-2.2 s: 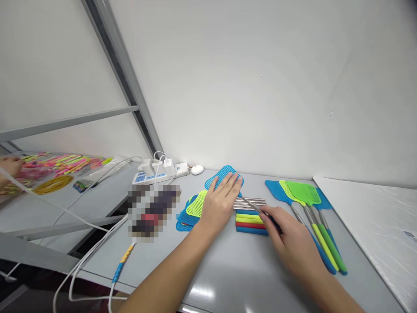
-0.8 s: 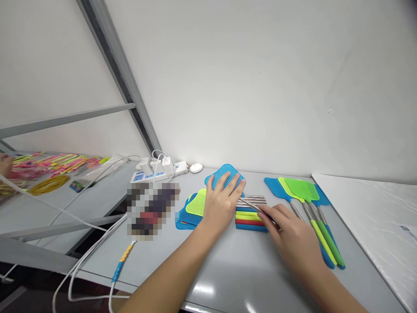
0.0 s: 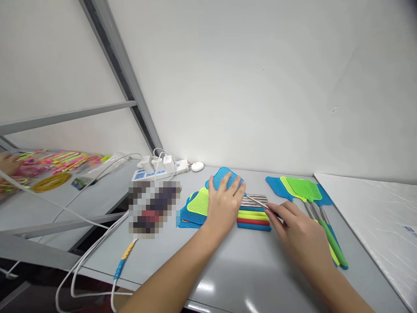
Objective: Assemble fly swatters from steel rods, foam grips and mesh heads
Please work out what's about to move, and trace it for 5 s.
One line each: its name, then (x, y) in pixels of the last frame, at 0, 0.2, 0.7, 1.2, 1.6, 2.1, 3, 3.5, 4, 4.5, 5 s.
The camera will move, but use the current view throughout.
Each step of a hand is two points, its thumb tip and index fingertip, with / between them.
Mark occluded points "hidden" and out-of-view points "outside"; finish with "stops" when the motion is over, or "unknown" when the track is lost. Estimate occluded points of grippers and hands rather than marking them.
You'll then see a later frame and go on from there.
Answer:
blue fly swatter: (251, 198) (252, 199) (262, 194) (257, 200) (258, 204) (259, 211) outside outside outside outside outside
left hand: (237, 193)/(246, 186) (240, 194)/(247, 193) (264, 219)/(269, 216) (242, 187)/(252, 187) (251, 192)/(262, 196) (253, 196)/(261, 198) outside outside outside outside outside
right hand: (269, 212)/(268, 207) (271, 213)/(269, 209) (276, 208)/(273, 203) (273, 214)/(267, 205) (267, 214)/(259, 216) (264, 214)/(260, 231) outside outside outside outside outside

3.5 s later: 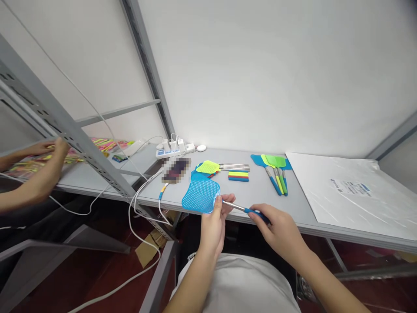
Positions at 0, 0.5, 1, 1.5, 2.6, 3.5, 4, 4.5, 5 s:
blue fly swatter: (228, 203) (230, 207) (228, 210) (240, 210) (217, 194) (225, 196) (244, 182) (224, 172) (210, 170)
left hand: (220, 196)/(227, 197) (224, 199)/(230, 200) (207, 199)/(213, 200) (221, 200)/(231, 201) (247, 196)/(260, 202) (215, 186)/(224, 194) (214, 169)/(221, 171) (232, 170)/(240, 175) (219, 168)/(227, 171)
right hand: (253, 214)/(250, 213) (249, 221)/(251, 227) (259, 220)/(272, 237) (255, 216)/(253, 218) (263, 207)/(267, 209) (274, 212)/(280, 215) (296, 202)/(303, 202) (274, 192)/(279, 195) (291, 196)/(294, 199)

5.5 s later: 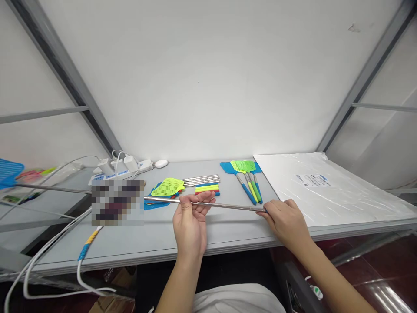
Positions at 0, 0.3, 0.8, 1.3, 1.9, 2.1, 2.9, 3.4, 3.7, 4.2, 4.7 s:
blue fly swatter: (156, 199) (157, 204) (166, 203) (191, 214) (200, 217) (188, 217) (208, 215) (219, 203) (227, 193) (244, 176) (246, 178)
left hand: (182, 196)/(197, 200) (192, 200)/(207, 200) (181, 199)/(198, 196) (181, 209)/(198, 207) (116, 213)/(132, 201) (102, 216)/(117, 204) (191, 207)/(204, 198) (209, 188)/(218, 187) (213, 187)/(224, 184) (179, 205)/(187, 203) (187, 207)/(192, 207)
right hand: (260, 211)/(269, 217) (262, 210)/(269, 215) (251, 218)/(259, 225) (252, 219)/(258, 225) (249, 225)/(251, 223) (254, 227)/(259, 226) (223, 227)/(231, 243) (231, 215)/(226, 226) (237, 202)/(233, 206) (244, 177)/(247, 175) (250, 175)/(250, 179)

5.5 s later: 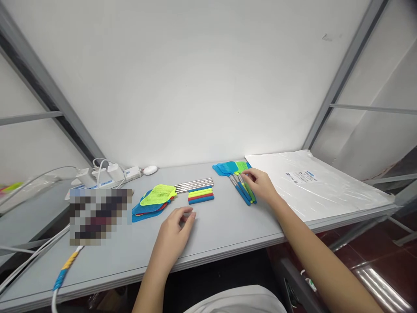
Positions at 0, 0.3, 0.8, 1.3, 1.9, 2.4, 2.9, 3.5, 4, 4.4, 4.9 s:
blue foam grip: (201, 200) (201, 200) (201, 200) (201, 200) (201, 200) (201, 200) (202, 205) (208, 219) (176, 221) (183, 227) (186, 222)
steel rod: hidden hidden hidden hidden hidden (194, 183) (194, 183) (196, 181) (226, 171) (214, 184) (201, 171)
left hand: (194, 214)/(193, 211) (222, 213)/(221, 205) (253, 202)/(252, 189) (254, 203)/(254, 192) (253, 202)/(250, 190) (213, 218)/(215, 211) (208, 223)/(208, 206) (202, 226)/(202, 216) (176, 222)/(175, 214) (190, 220)/(193, 216) (191, 218)/(196, 222)
right hand: (244, 177)/(242, 179) (254, 203)/(252, 192) (254, 201)/(250, 195) (256, 200)/(250, 194) (259, 196)/(250, 193) (255, 201)/(250, 196) (195, 183)/(196, 184) (189, 183)/(188, 178) (219, 177)/(221, 172) (207, 169)/(211, 186) (184, 166)/(193, 179)

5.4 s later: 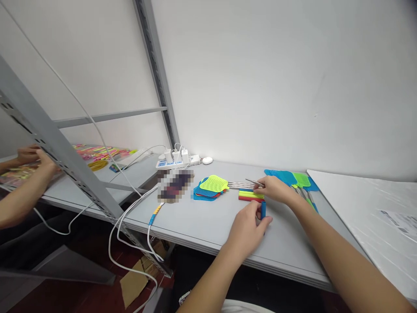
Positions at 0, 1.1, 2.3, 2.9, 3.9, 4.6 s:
blue foam grip: (263, 210) (253, 203) (250, 199) stops
steel rod: (260, 184) (269, 176) (266, 177) (264, 177) (292, 182) (319, 201)
yellow-green foam grip: (251, 192) (257, 176) (254, 176) (254, 176) (280, 169) (256, 224)
yellow-green mesh head: (214, 183) (214, 183) (217, 183) (214, 185) (264, 226) (261, 223)
left hand: (270, 218)/(266, 215) (254, 202)/(254, 201) (214, 196)/(216, 181) (219, 195)/(222, 189) (279, 231)/(277, 222) (268, 222)/(264, 233)
right hand: (258, 192)/(257, 194) (263, 180)/(265, 183) (261, 181)/(262, 182) (259, 181)/(261, 183) (281, 173)/(282, 178) (325, 179)/(325, 206)

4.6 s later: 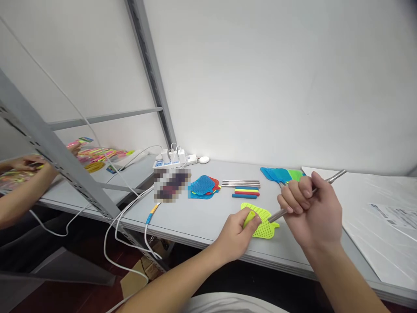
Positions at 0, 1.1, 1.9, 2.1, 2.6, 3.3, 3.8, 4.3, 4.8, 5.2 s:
steel rod: (308, 196) (266, 150) (281, 174) (277, 176) (260, 183) (264, 187) (264, 184) (223, 182) (238, 199) (241, 200)
yellow-green foam grip: (250, 219) (242, 170) (246, 179) (242, 179) (237, 169) (241, 177) (247, 182) (219, 197) (224, 211) (226, 212)
yellow-green mesh head: (259, 222) (259, 222) (259, 222) (259, 222) (259, 222) (259, 222) (259, 222) (259, 222) (257, 223) (265, 210)
left hand: (260, 216)/(256, 227) (254, 165)/(247, 175) (265, 180)/(257, 181) (261, 178)/(253, 182) (224, 147)/(239, 159) (224, 148)/(251, 163) (257, 175)/(251, 180) (225, 192)/(228, 198) (235, 206)/(236, 214) (236, 209)/(236, 217)
right hand: (311, 174)/(311, 199) (277, 131)/(270, 147) (272, 168)/(261, 169) (277, 165)/(273, 164) (256, 184)/(254, 187) (258, 187)/(261, 194) (257, 183)/(259, 189) (252, 192)/(251, 176) (252, 243)/(252, 207) (272, 215)/(262, 210)

